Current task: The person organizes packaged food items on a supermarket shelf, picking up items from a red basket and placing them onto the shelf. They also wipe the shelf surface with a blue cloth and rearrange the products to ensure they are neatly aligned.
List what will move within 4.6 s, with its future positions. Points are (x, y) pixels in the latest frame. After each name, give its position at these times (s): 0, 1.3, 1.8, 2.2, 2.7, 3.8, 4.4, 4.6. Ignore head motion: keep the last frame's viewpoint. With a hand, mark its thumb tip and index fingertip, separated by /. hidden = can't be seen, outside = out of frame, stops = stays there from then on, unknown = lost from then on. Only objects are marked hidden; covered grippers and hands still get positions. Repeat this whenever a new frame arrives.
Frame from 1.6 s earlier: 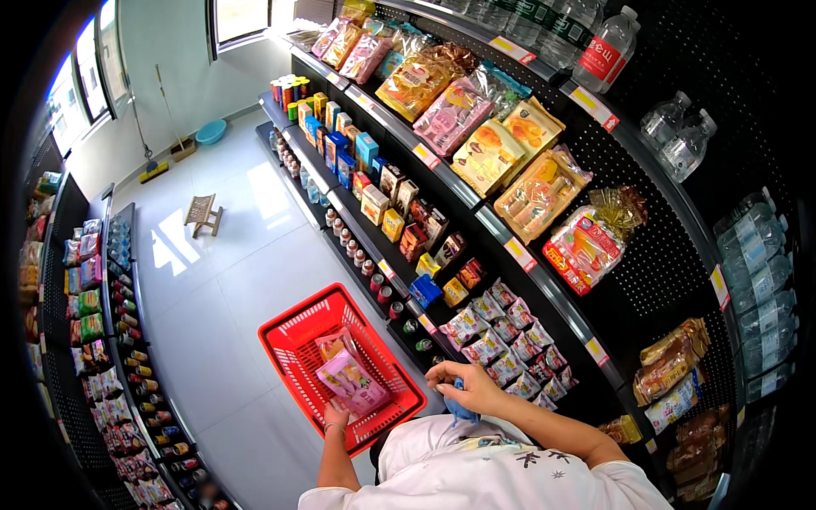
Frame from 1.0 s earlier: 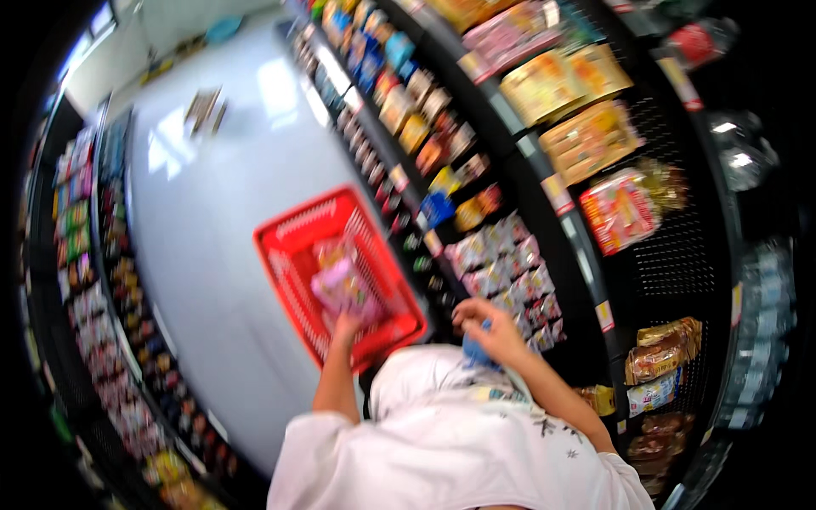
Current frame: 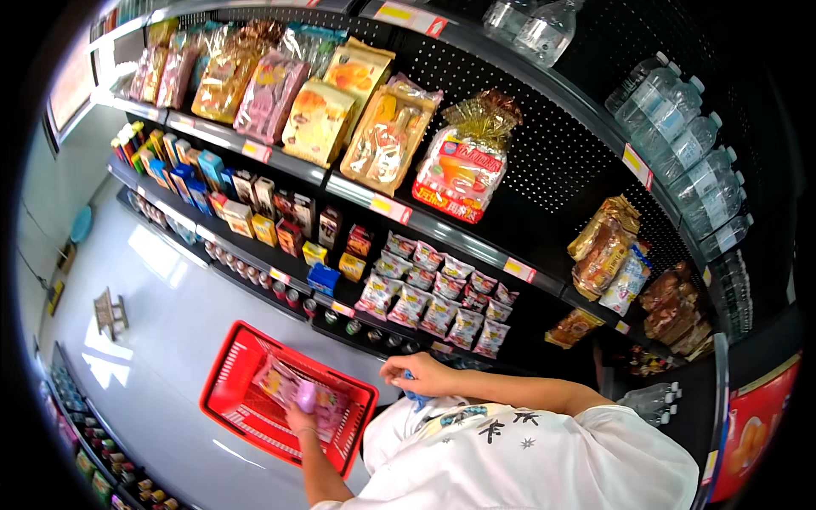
purple-pink Swiss roll pack: (307, 397) (455, 283) (524, 235) (552, 212) (544, 215) (572, 213) stops
narrow gold bag of mini bread: (603, 260) (603, 260) (603, 260) (603, 260) (603, 260) (602, 256) (606, 243) (607, 242)
blue cloth: (413, 389) (458, 334) (529, 291) (559, 249) hidden (576, 307) stops
left hand: (313, 408)/(293, 398) (445, 287)/(420, 253) (500, 272)/(494, 243) (527, 223)/(528, 205) (515, 225)/(515, 201) (576, 286)/(577, 255) (582, 289)/(580, 257) (582, 288)/(584, 256)
right hand: (393, 380)/(384, 372) (445, 339)/(440, 310) (519, 286)/(530, 267) (556, 245)/(574, 233) (546, 250)/(564, 236) (590, 286)/(604, 277) stops

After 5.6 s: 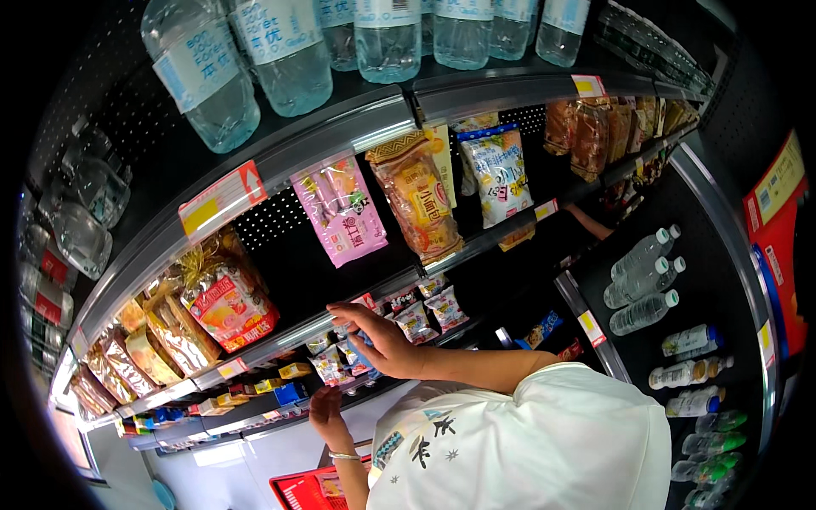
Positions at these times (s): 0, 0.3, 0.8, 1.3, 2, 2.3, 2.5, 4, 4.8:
narrow gold bag of mini bread: (417, 199) (417, 199) (417, 199) (420, 199) (354, 231) (285, 248) (272, 252) (287, 270) (287, 270)
blue cloth: (361, 351) (399, 317) (459, 264) (467, 253) (409, 302) (344, 307) (334, 308) (361, 441) (368, 431)
left hand: (336, 400)/(328, 389) (332, 387)/(325, 378) (344, 363)/(339, 350) (408, 289)/(380, 256) (393, 297)/(345, 267) (321, 302)/(276, 283) (307, 298)/(266, 279) (393, 485)/(390, 489) (378, 475)/(376, 474)
right hand: (354, 334)/(336, 307) (397, 301)/(386, 272) (464, 229)/(465, 202) (456, 209)/(456, 191) (396, 262)/(389, 233) (323, 271)/(315, 243) (310, 272)/(302, 250) (359, 447)/(348, 445) (366, 436)/(355, 430)

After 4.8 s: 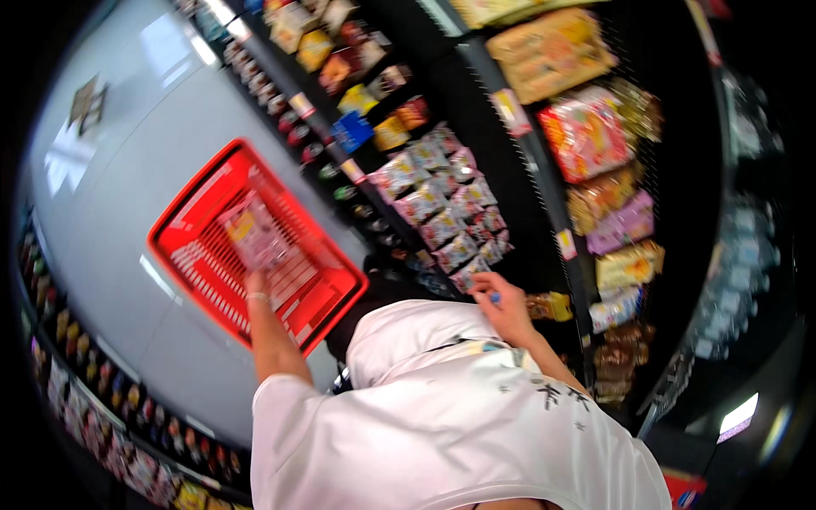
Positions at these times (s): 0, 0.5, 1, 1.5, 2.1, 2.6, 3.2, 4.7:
light pink Swiss roll pack: (254, 231) (253, 226) (264, 225) (359, 263) (512, 229) (608, 257) (622, 237) (608, 236)
blue cloth: (493, 298) (493, 287) (434, 289) hidden hidden hidden (604, 264) (588, 292)
left hand: (263, 266)/(259, 262) (271, 253)/(268, 257) (278, 263)/(271, 256) (345, 314)/(324, 276) (457, 249)/(449, 205) (567, 253)/(581, 220) (596, 231)/(608, 206) (584, 240)/(589, 209)
right hand: (479, 295)/(475, 279) (478, 288)/(473, 270) (405, 267)/(402, 248) (375, 279)/(372, 257) (476, 254)/(495, 225) (585, 280)/(605, 272) (604, 253)/(620, 252) (601, 278)/(615, 273)

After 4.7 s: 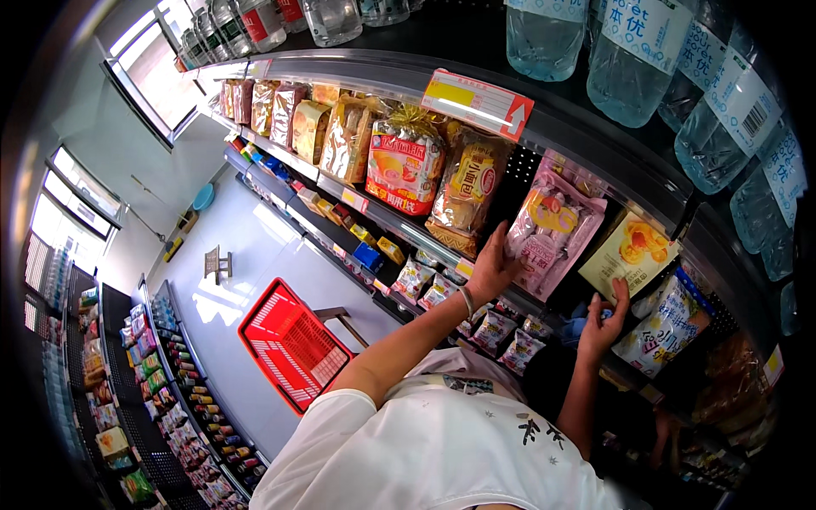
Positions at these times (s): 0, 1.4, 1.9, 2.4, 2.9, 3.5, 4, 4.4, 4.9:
cream-yellow pastry bag: (629, 256) (634, 253) (649, 275) (667, 316) (608, 308) (382, 182) (328, 130) (349, 119) (340, 127)
tan-orange pack of cake rolls: (347, 140) (341, 137) (348, 137) (351, 137) (355, 136) (364, 134) (390, 125) (376, 139) (376, 139)
blue cloth: (580, 325) (606, 330) (602, 344) (597, 377) (537, 388) (401, 285) (363, 204) (365, 189) (359, 209)
left hand: (522, 260)/(507, 223) (352, 162)/(322, 150) (354, 148)/(347, 141) (355, 148)/(352, 147) (364, 148)/(361, 147) (380, 152)/(376, 139) (372, 157)/(374, 147) (364, 161)/(367, 151) (344, 177)/(328, 170)
right hand: (597, 296)/(620, 278) (623, 279)/(632, 274) (634, 302)/(653, 298) (640, 343)/(661, 341) (581, 353)/(597, 342) (397, 242)/(407, 227) (346, 162)/(360, 151) (352, 142)/(365, 141) (355, 168)/(370, 160)

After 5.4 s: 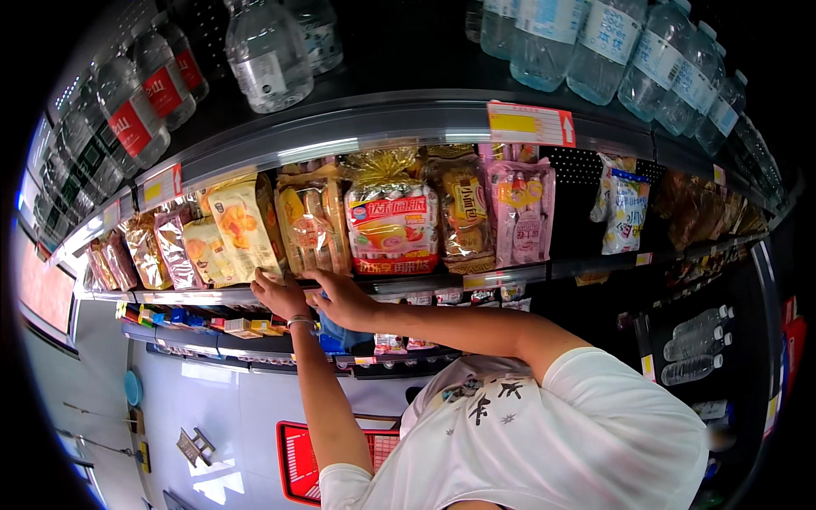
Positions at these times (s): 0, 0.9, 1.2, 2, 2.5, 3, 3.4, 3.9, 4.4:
red sausage pack with gold top: (393, 227) (380, 226) (380, 228) (498, 209) (613, 209) (607, 201) (578, 195) (565, 203) (567, 196)
blue cloth: (339, 330) (429, 281) (418, 292) (511, 278) (620, 263) (608, 244) (578, 231) (569, 241) (558, 244)
left hand: (285, 273)/(258, 268) (362, 246)/(340, 225) (357, 249)/(336, 229) (467, 231)/(428, 190) (586, 247)/(565, 196) (586, 234)/(562, 195) (568, 209)/(551, 173) (554, 220)/(532, 191) (564, 246)/(545, 211)
right hand: (315, 295)/(306, 273) (413, 236)/(424, 204) (405, 240)/(424, 207) (505, 250)/(535, 202) (632, 239)/(644, 211) (618, 221)/(633, 201) (586, 198)/(599, 184) (573, 207)/(593, 195) (568, 214)/(585, 201)

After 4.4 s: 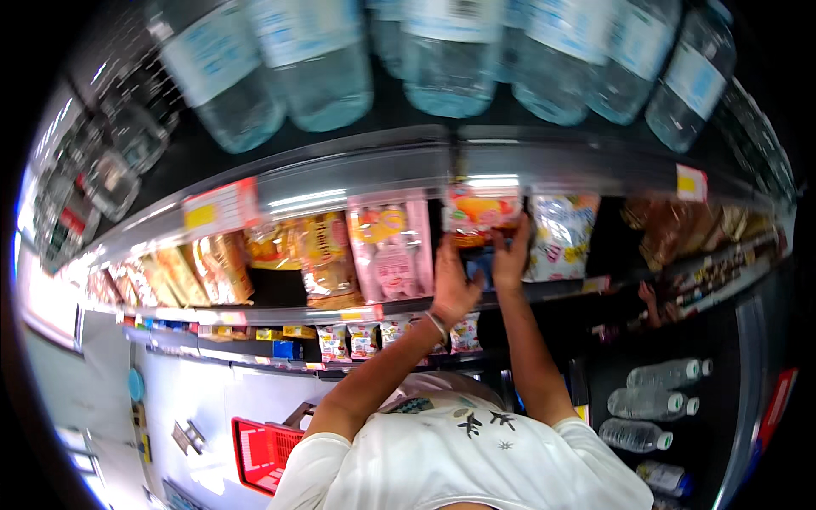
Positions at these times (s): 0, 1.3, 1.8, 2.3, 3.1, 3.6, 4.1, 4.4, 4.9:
narrow gold bag of mini bread: (326, 259) (326, 259) (326, 259) (326, 259) (326, 259) (326, 259) (326, 259) (336, 252) (339, 248)
red sausage pack with gold top: (483, 213) (461, 202) stops
wide orange bag of soft bread: (272, 246) (280, 240) (261, 238) (259, 319) (461, 292) (498, 238) stops
blue cloth: (479, 268) (366, 342) (348, 347) (330, 344) (458, 323) (520, 309) (516, 319) (512, 335) (490, 347)
left hand: (477, 273)/(449, 234) (246, 199)/(236, 189) (215, 209)/(206, 196) (209, 288)/(198, 277) (416, 336)/(394, 287) (471, 285)/(453, 238) (430, 300)/(417, 260) (329, 254)/(305, 238) (334, 249)/(328, 235)
right hand: (494, 233)/(520, 215) (371, 311)/(361, 289) (347, 315)/(340, 286) (306, 353)/(305, 298) (475, 343)/(489, 308) (515, 267)/(540, 236) (533, 279)/(559, 253) (525, 299)/(543, 275) (502, 314)/(518, 287)

